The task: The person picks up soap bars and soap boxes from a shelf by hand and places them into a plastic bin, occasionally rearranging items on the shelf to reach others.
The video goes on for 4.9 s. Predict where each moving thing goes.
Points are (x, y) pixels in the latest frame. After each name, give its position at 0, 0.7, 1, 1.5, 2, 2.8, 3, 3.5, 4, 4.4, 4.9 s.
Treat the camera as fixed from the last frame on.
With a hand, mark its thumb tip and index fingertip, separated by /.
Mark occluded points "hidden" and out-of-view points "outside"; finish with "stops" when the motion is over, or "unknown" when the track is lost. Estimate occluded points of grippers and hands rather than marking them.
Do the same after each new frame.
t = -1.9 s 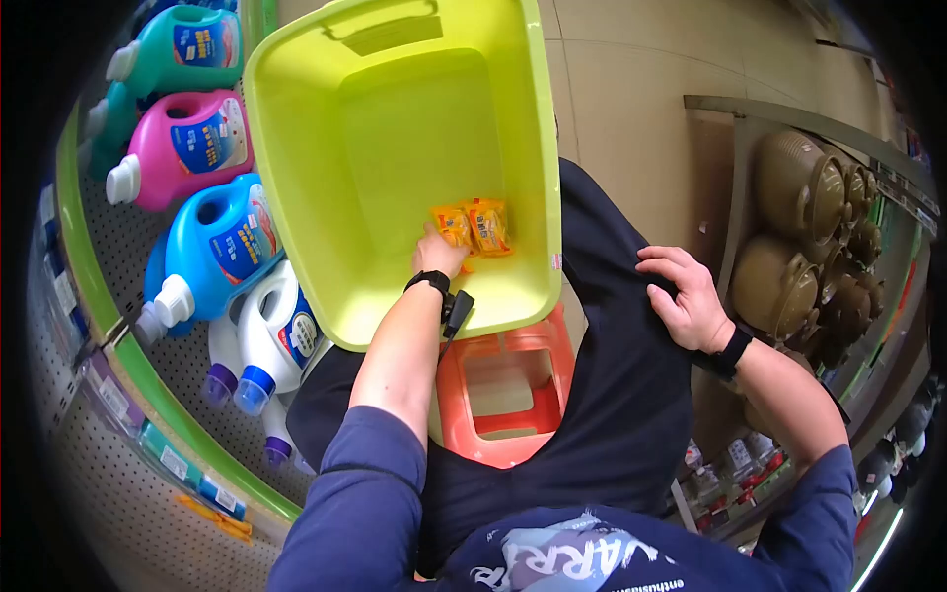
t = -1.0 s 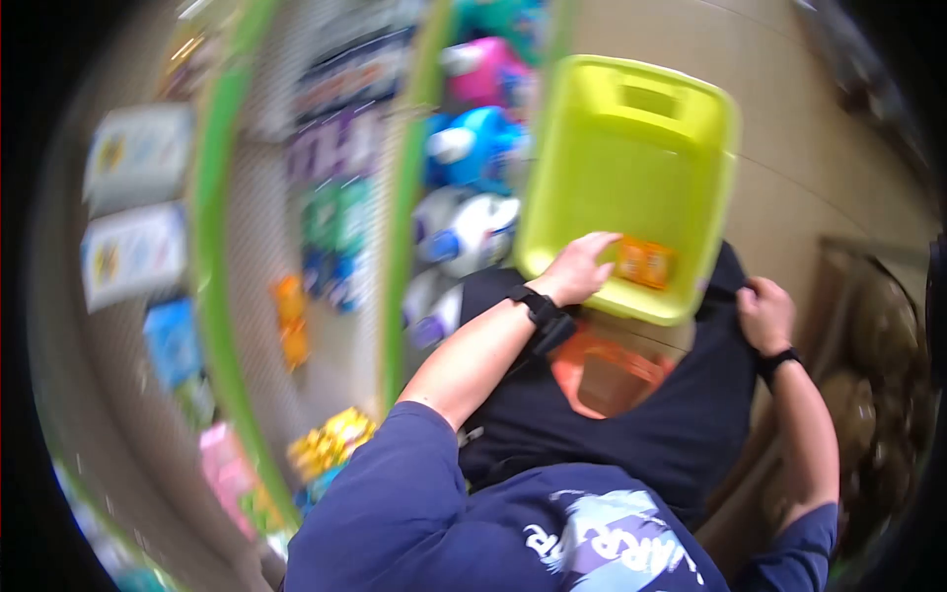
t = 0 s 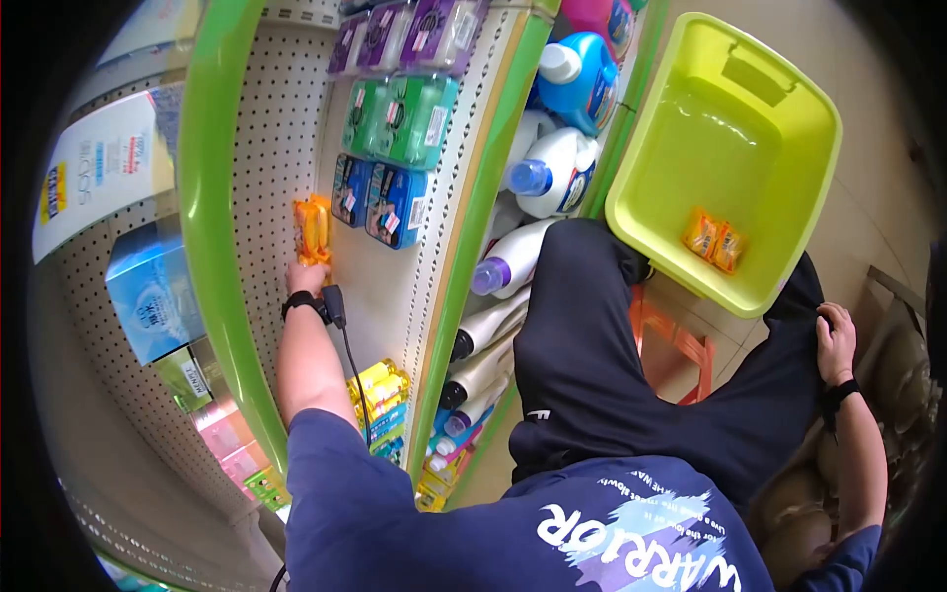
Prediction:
orange wrapped soap bar: (317, 226) (317, 226) (317, 226) (315, 213) (341, 238) (413, 329) (723, 284) (739, 238) stops
orange wrapped soap bar: (318, 268) (360, 284) (389, 308) (386, 318) stops
orange wrapped soap bar: hidden (349, 290) (376, 312) (371, 322) stops
left hand: (324, 268)/(307, 264) (376, 298)/(354, 279) (398, 329)/(359, 280) (326, 225)/(304, 217) (350, 255)/(336, 234) (462, 331)/(394, 294) (736, 321)/(728, 264) (746, 259)/(727, 221) (741, 260)/(732, 227) (735, 260)/(732, 235) (736, 261)/(735, 220)

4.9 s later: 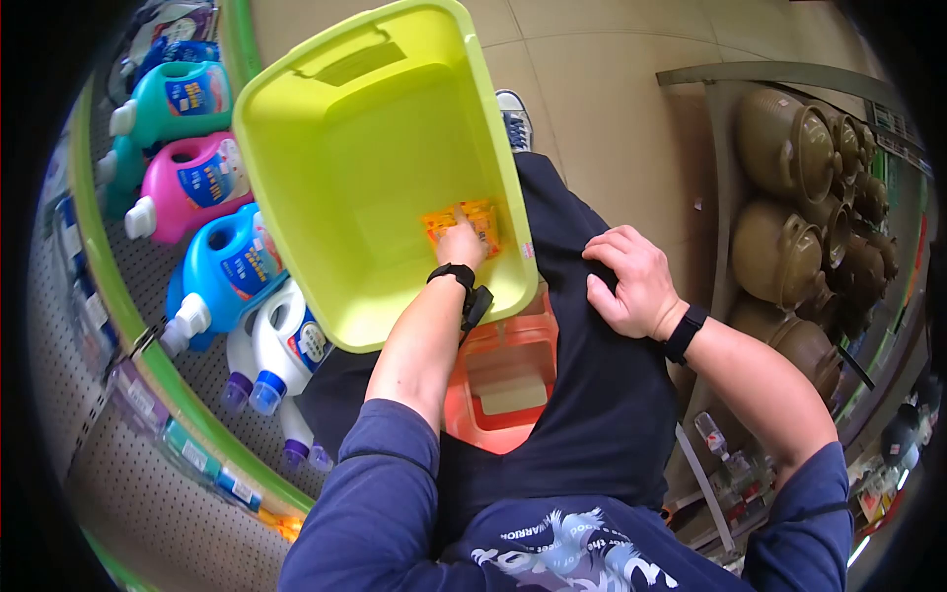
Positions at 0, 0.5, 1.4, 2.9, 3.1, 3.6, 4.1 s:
orange wrapped soap bar: (476, 225) (477, 248) (477, 248) hidden hidden hidden hidden
orange wrapped soap bar: (240, 514) (240, 514) (258, 563) (447, 238) stops
orange wrapped soap bar: (303, 529) (303, 529) (303, 529) (303, 529) (301, 531) (295, 537) (454, 265)
left hand: (485, 245)/(454, 209) (237, 508)/(215, 499) (272, 558)/(243, 567) (374, 382)/(332, 343) (293, 565)/(266, 560) (305, 544)/(274, 536) (474, 282)/(422, 238)
right hand: (595, 278)/(594, 260) (571, 279)/(572, 265) (568, 290)/(577, 275) (580, 279)/(580, 263) (566, 286)/(570, 266) (571, 301)/(577, 280) (589, 282)/(591, 269)

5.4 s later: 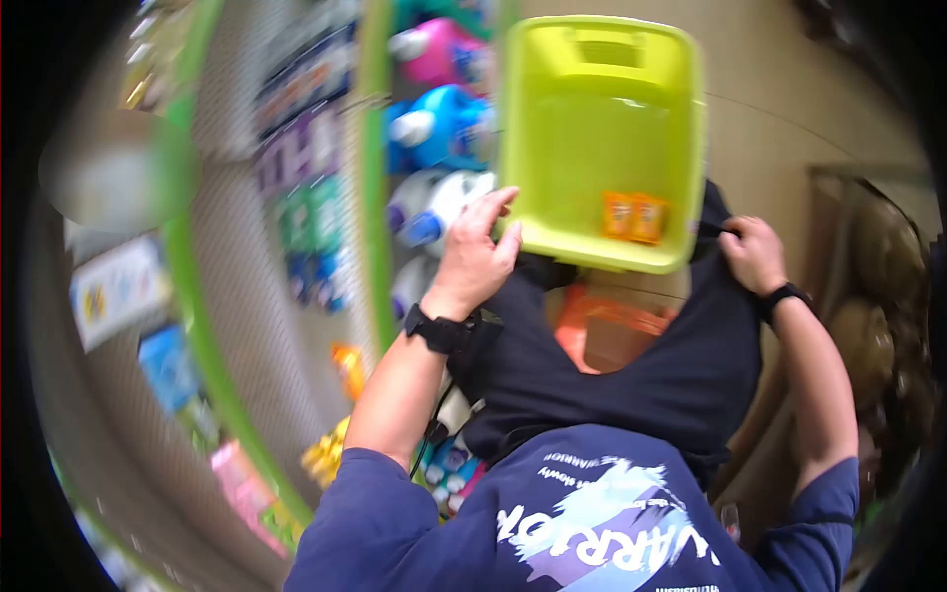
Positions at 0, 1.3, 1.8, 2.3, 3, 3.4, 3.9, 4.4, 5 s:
orange wrapped soap bar: (349, 370) (612, 205) (618, 210) stops
blue soap box: (331, 281) (331, 281) (331, 281) (331, 281) (320, 270) (338, 299) (577, 198) (589, 203) (586, 206)
left hand: (515, 225)/(512, 191) (626, 212)/(600, 187) (622, 224)/(600, 191) (593, 205)/(584, 176) (345, 278)/(297, 260) (370, 304)/(307, 273) (591, 202)/(558, 176) (595, 207)/(572, 187) (489, 153)/(495, 128)
right hand: (728, 235)/(729, 232) (743, 242)/(744, 241) (752, 241)/(752, 230) (737, 236)/(737, 231) (725, 242)/(730, 238) (725, 240)/(730, 239) (742, 238)/(743, 234) (748, 230)/(745, 215) (734, 232)/(733, 224)

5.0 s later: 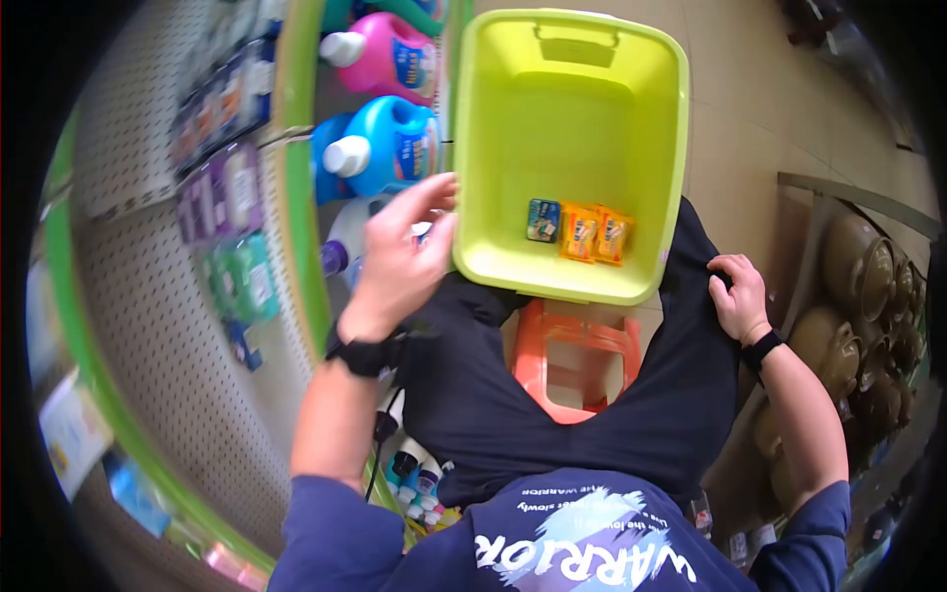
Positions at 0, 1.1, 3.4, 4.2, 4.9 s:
blue soap box: (243, 345) (314, 399) (534, 221) (541, 229) (541, 229)
left hand: (447, 215)/(454, 179) (346, 421)/(286, 381) (533, 236)/(533, 200) (505, 253)/(515, 210) (277, 299)/(213, 273)

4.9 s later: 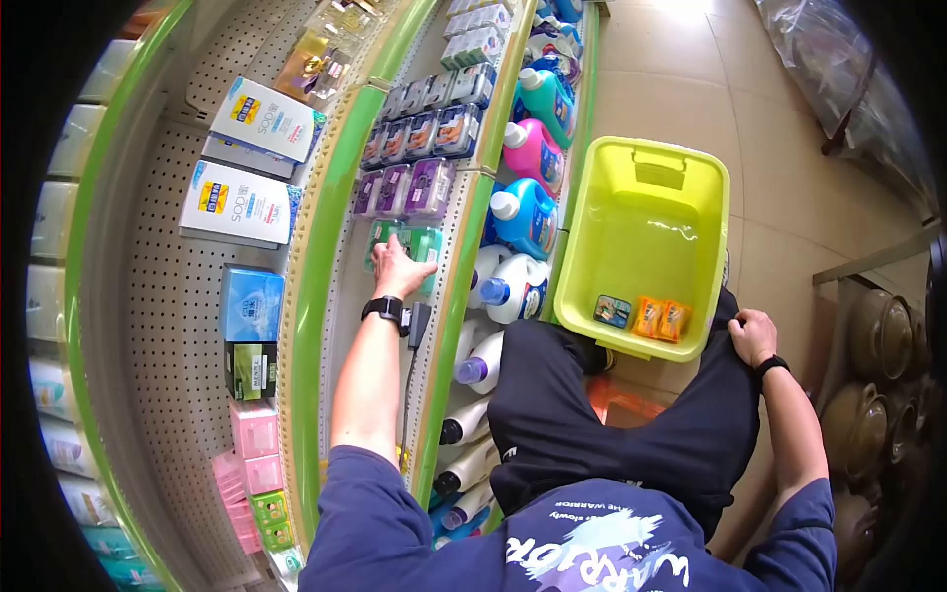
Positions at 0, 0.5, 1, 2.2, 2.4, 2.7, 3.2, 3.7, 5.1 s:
green soap box: (420, 249) (515, 264) (612, 308) (608, 312) (608, 312) (608, 312) (608, 312) (608, 312) hidden
green soap box: (382, 238) (382, 238) (382, 238) (391, 241) (395, 248) (615, 296) (619, 309) (617, 311) (609, 312)
purple soap box: (429, 188) (429, 188) (429, 188) (429, 188) (429, 188) (429, 188) (429, 188) (429, 188) (503, 187)
left hand: (434, 267)/(390, 232) (536, 294)/(524, 231) (608, 308)/(625, 283) (401, 247)/(373, 234) (418, 265)/(384, 239) (605, 321)/(606, 272) (607, 324)/(615, 289) (607, 323)/(618, 292) (520, 214)/(489, 173)

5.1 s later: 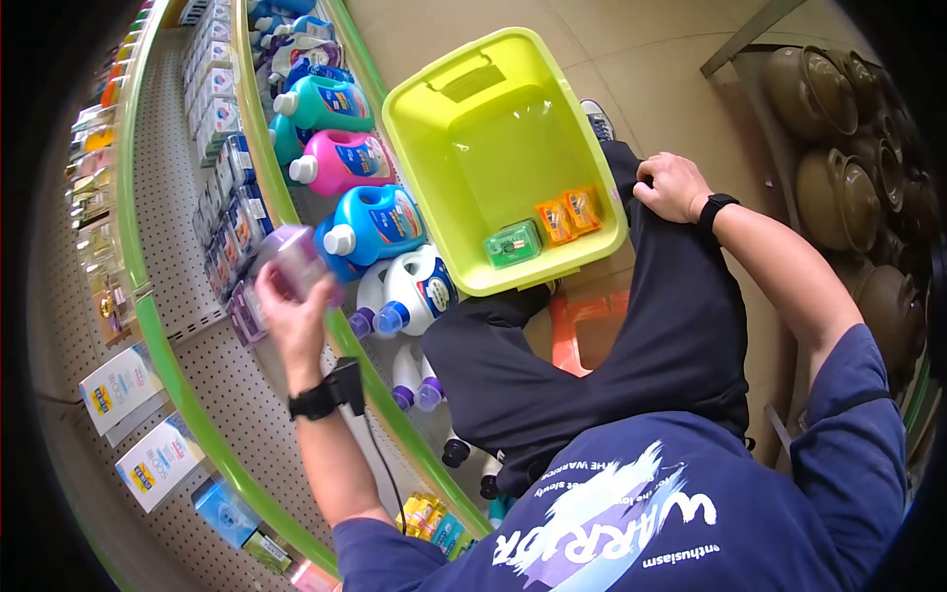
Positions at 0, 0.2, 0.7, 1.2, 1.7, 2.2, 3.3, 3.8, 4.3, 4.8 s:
purple soap box: (296, 262) (450, 188) (484, 182) (488, 191) (467, 204) (467, 204) hidden hidden hidden hidden
purple soap box: (250, 308) (250, 308) (250, 308) (250, 308) (250, 308) (253, 300) (488, 189) (490, 187) (459, 204) (459, 204)
left hand: (327, 272)/(280, 256) (468, 201)/(411, 162) (501, 189)/(469, 172) (489, 197)/(471, 177) (256, 281)/(242, 276) (268, 307)/(238, 316) (501, 202)/(465, 180) (493, 185)/(464, 163) (252, 300)/(230, 298) (256, 312)/(242, 323)
right hand: (640, 186)/(646, 184) (642, 184)/(646, 183) (652, 173)/(646, 160) (648, 173)/(642, 162) (641, 181)/(641, 176) (634, 185)/(640, 184) (656, 172)/(652, 163) (657, 171)/(651, 160) (648, 179)/(649, 175) (640, 178)/(643, 176)

